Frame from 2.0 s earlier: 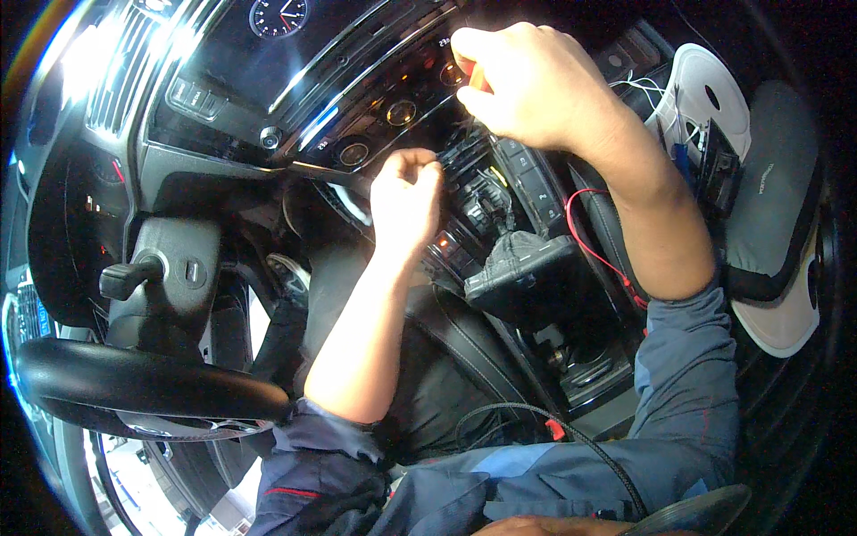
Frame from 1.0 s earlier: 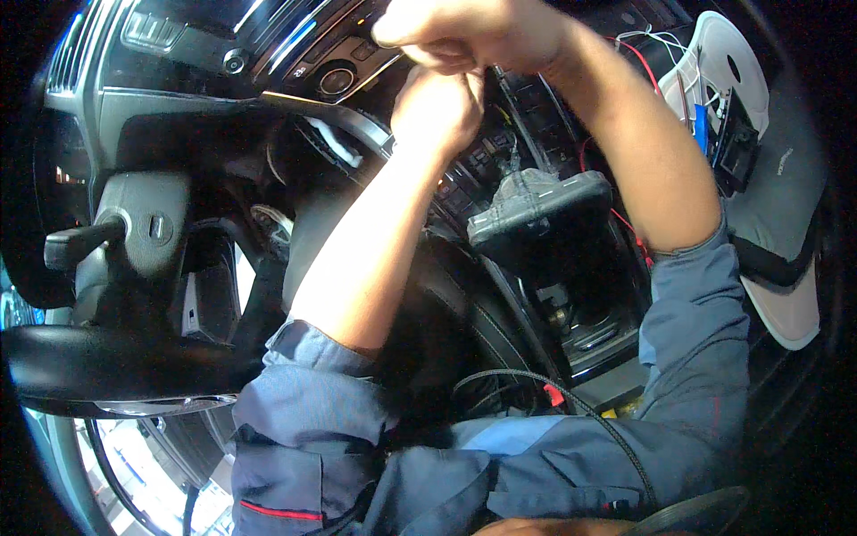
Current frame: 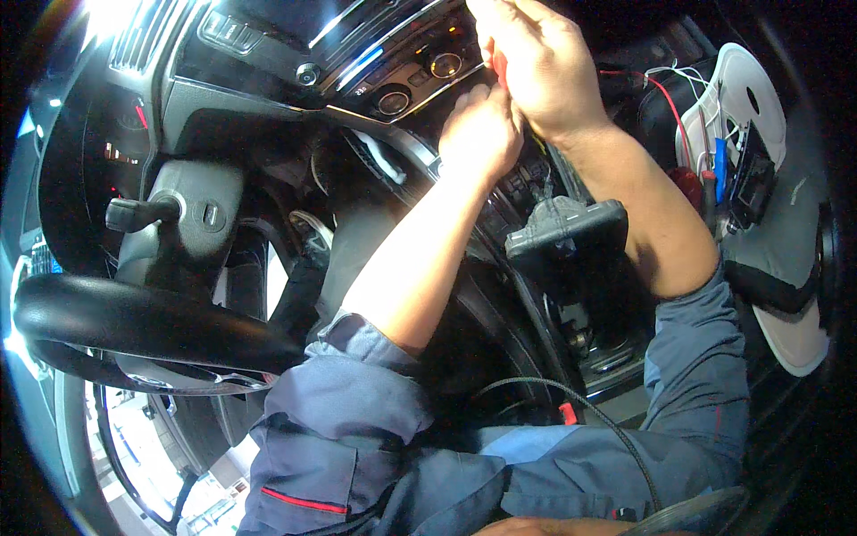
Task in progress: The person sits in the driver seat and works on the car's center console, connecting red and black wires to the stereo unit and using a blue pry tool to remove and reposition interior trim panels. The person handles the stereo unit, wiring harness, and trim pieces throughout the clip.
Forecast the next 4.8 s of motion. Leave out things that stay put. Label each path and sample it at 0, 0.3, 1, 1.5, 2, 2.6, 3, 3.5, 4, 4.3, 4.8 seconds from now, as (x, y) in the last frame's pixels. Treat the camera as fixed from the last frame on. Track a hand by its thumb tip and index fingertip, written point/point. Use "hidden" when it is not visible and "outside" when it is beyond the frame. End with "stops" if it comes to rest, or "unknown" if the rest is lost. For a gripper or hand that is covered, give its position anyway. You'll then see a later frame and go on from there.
red-handled screwdriver: (501, 68) (501, 87) hidden hidden hidden hidden hidden hidden hidden hidden hidden
left hand: (518, 109)/(500, 102) (521, 96)/(500, 96) (508, 112)/(495, 104) (511, 117)/(493, 90) (520, 118)/(498, 94) (516, 119)/(498, 93) (524, 118)/(507, 88) (523, 126)/(499, 101) (519, 118)/(502, 99) (516, 122)/(500, 98) (524, 123)/(496, 90)
right hand: outside/(479, 43) (443, 40)/(503, 54) (511, 76)/(512, 50) (485, 67)/(490, 47) (474, 75)/(476, 58) (475, 107)/(465, 72) (468, 84)/(458, 66) (474, 88)/(479, 74) (465, 81)/(469, 70) (466, 76)/(467, 68) (449, 84)/(449, 76)

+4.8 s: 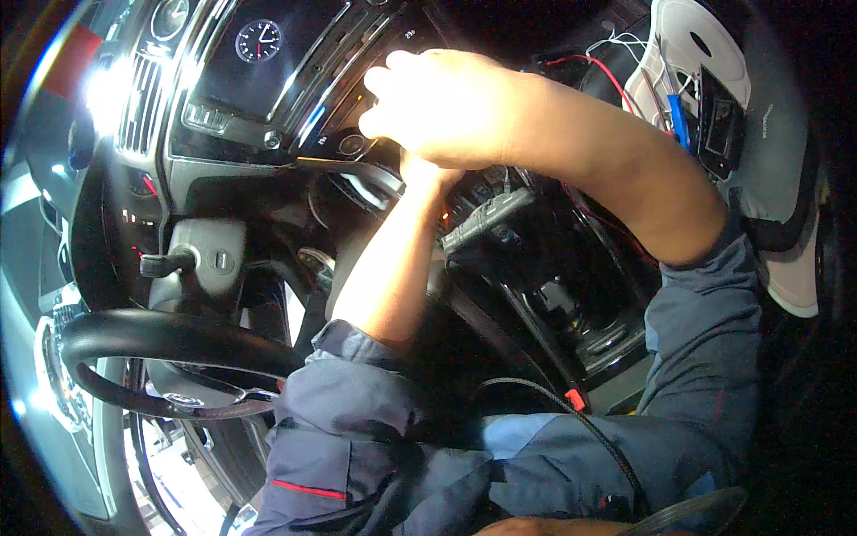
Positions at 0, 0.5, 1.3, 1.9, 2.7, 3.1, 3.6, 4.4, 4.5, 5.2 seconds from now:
red-handled screwdriver: hidden hidden hidden hidden hidden hidden (437, 41) (650, 82) (640, 89) (637, 107)
left hand: (479, 133)/(450, 108) (468, 133)/(457, 122) (474, 125)/(462, 112) (479, 125)/(463, 111) (479, 127)/(461, 110) (470, 110)/(458, 105) (443, 123)/(436, 119) (623, 245)/(630, 238) (635, 241)/(638, 231) (664, 255)/(662, 232)
right hand: (385, 121)/(388, 113) (418, 103)/(411, 86) (409, 127)/(409, 97) (424, 112)/(411, 87) (412, 88)/(415, 77) (409, 86)/(417, 67) (415, 38)/(441, 26) (645, 94)/(650, 84) (640, 104)/(644, 94) (647, 115)/(648, 97)

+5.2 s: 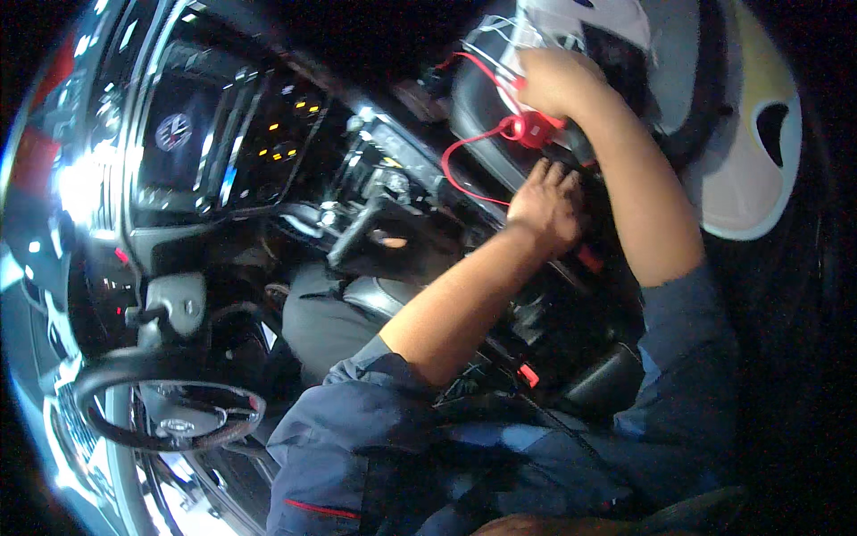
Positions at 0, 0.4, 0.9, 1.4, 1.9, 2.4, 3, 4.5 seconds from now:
red-handled screwdriver: (520, 84) (534, 100) stops
blue-handled pry tool: (566, 87) (566, 87) (566, 87) (566, 87) (566, 87) (566, 87) (566, 87) (560, 65)
left hand: (583, 217)/(580, 196) (413, 324)/(408, 311) (376, 219)/(355, 231) (379, 209)/(351, 218) (415, 245)/(407, 244) (410, 245)/(419, 248) (403, 245)/(407, 252) (396, 228)/(411, 255)
right hand: (531, 89)/(532, 72) (399, 149)/(391, 129) (358, 169)/(354, 162) (354, 170)/(350, 161) (513, 202)/(522, 166) (531, 235)/(536, 202) (529, 241)/(530, 218) (570, 78)/(579, 69)

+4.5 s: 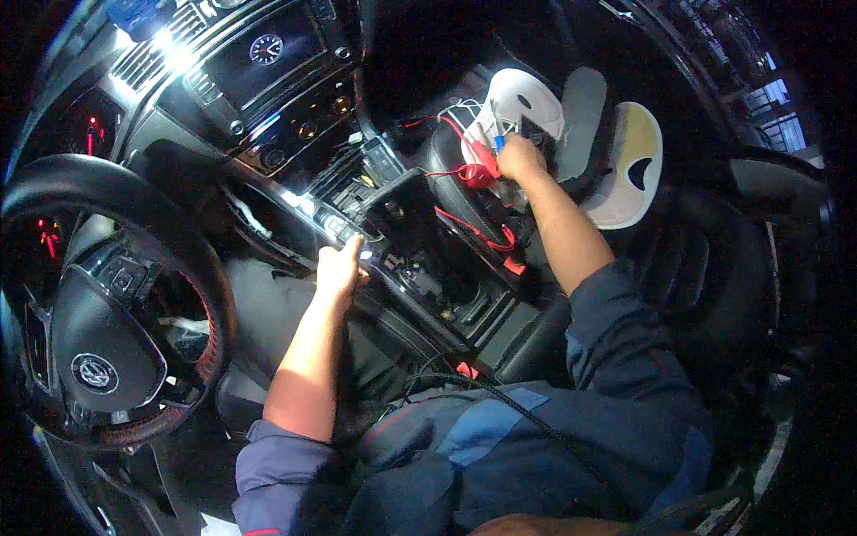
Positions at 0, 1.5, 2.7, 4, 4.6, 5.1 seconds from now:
blue-handled pry tool: (499, 142) (355, 150) (349, 154) (255, 249) (272, 236) (273, 230)
left hand: (358, 235)/(362, 264) (290, 200)/(281, 204) (275, 216)/(283, 216) (261, 247)/(254, 255) (269, 247)/(266, 254) (272, 242)/(265, 249)
right hand: (503, 152)/(509, 148) (361, 168)/(357, 156) (350, 169)/(342, 169) (310, 193)/(308, 181) (321, 190)/(323, 179) (319, 191)/(321, 179)

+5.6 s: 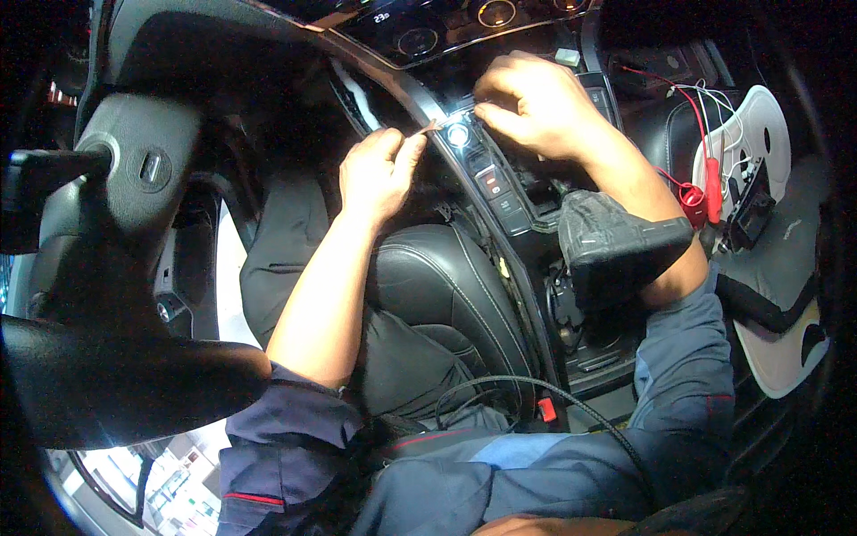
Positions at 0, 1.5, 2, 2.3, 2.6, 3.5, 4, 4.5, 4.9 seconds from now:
blue-handled pry tool: (423, 130) (389, 155) (378, 160) (370, 154) (347, 153) hidden hidden hidden hidden
left hand: (413, 140)/(394, 158) (404, 161)/(395, 161) (394, 163)/(390, 159) (391, 157)/(382, 152) (341, 169)/(328, 168) (267, 340)/(267, 339) (266, 349)/(266, 348) (266, 357)/(266, 357) (265, 361)/(266, 361)

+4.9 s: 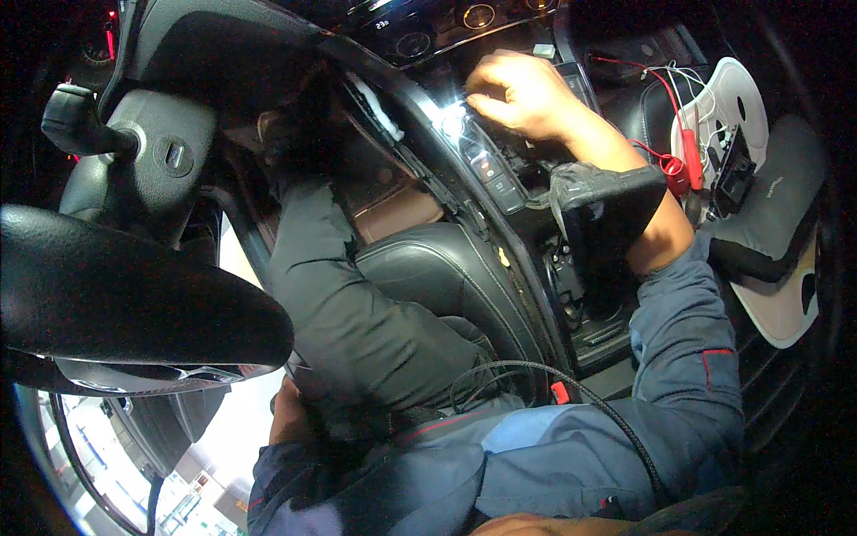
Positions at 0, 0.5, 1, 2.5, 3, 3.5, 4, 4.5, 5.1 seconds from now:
blue-handled pry tool: hidden hidden hidden hidden (364, 146) (396, 155) (427, 182) (382, 148) (422, 147)
left hand: (273, 369)/(274, 370) (272, 375)/(274, 376) (273, 378)/(275, 380) (240, 338)/(238, 340) (404, 139)/(381, 147) (427, 153)/(423, 148) (442, 137)/(444, 146) (392, 153)/(397, 160) (425, 168)/(421, 184)

